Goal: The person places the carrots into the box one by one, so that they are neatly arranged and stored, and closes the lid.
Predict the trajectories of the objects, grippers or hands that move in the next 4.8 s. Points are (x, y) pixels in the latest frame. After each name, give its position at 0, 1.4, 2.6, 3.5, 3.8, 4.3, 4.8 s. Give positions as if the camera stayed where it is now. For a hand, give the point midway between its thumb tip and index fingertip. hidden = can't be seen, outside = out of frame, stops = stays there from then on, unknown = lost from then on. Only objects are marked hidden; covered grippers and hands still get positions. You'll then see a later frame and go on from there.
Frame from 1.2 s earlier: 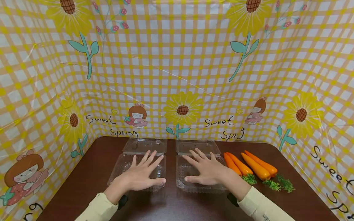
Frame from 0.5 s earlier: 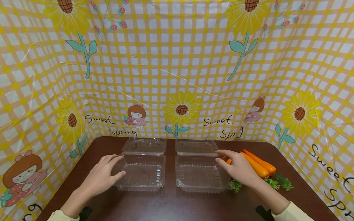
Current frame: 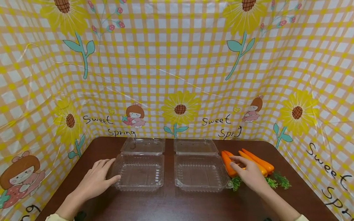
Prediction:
orange carrot with green leaves: (228, 164) (232, 165) (232, 164) (230, 151) (219, 146) (195, 142) (167, 146)
right hand: (236, 158) (243, 171) (245, 169) (242, 155) (233, 152) (210, 145) (183, 147)

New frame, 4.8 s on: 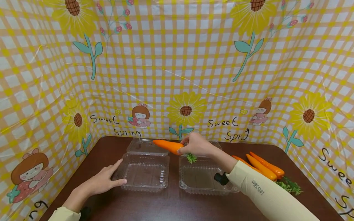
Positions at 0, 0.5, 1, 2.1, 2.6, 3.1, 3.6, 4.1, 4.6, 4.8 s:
orange carrot with green leaves: (171, 147) (152, 154) (145, 161) (146, 166) stops
right hand: (188, 149) (169, 154) (161, 161) (165, 160) (181, 156) (207, 153) (229, 156) (246, 159) (259, 163) (261, 165)

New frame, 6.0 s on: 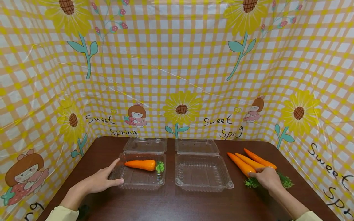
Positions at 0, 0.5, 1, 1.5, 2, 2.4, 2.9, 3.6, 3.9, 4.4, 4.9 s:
orange carrot with green leaves: (243, 166) (243, 165) (241, 164) (240, 157) (230, 147) (213, 142) (191, 142) (165, 147) (153, 155) (142, 165) (140, 174)
right hand: (257, 170) (257, 170) (256, 173) (255, 160) (245, 150) (228, 145) (207, 144) (183, 147) (171, 154) (159, 162) (164, 172)

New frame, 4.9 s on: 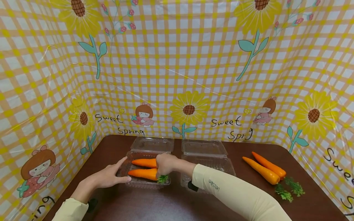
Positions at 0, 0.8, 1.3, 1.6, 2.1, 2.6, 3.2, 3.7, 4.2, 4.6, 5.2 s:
left hand: (140, 165) (141, 158) (142, 148) (143, 147) (144, 146) (141, 137) (134, 137) (131, 150) (130, 161) (130, 164) (130, 176)
right hand: (169, 172) (172, 155) (178, 147) (180, 148) (182, 146) (182, 141) (178, 143) (178, 154) (179, 163) (178, 166) (181, 177)

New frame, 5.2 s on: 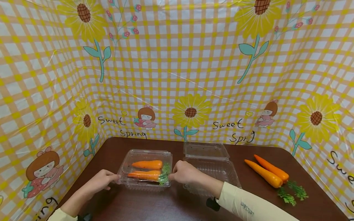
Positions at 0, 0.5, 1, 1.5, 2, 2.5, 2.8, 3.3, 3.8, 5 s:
left hand: (131, 178) (133, 179) (132, 177) (132, 174) (131, 172) (131, 172) (131, 173) (130, 173) (127, 166) (194, 173)
right hand: (183, 179) (183, 178) (183, 174) (180, 175) (176, 175) (174, 177) (174, 177) (174, 177) (179, 173) (228, 162)

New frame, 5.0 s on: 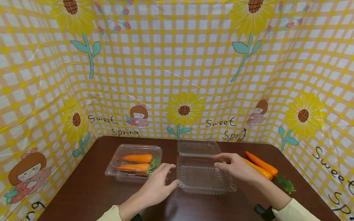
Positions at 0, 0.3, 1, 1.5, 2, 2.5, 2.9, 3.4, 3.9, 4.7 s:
orange carrot with green leaves: (260, 170) (260, 170) (260, 170) (260, 170) (258, 171) (259, 172) (261, 173) (258, 170) (251, 160) (219, 163)
right hand: (222, 160) (232, 162) (248, 160) (260, 161) (267, 165) (269, 172) (267, 174) (266, 172) (258, 160) (226, 160)

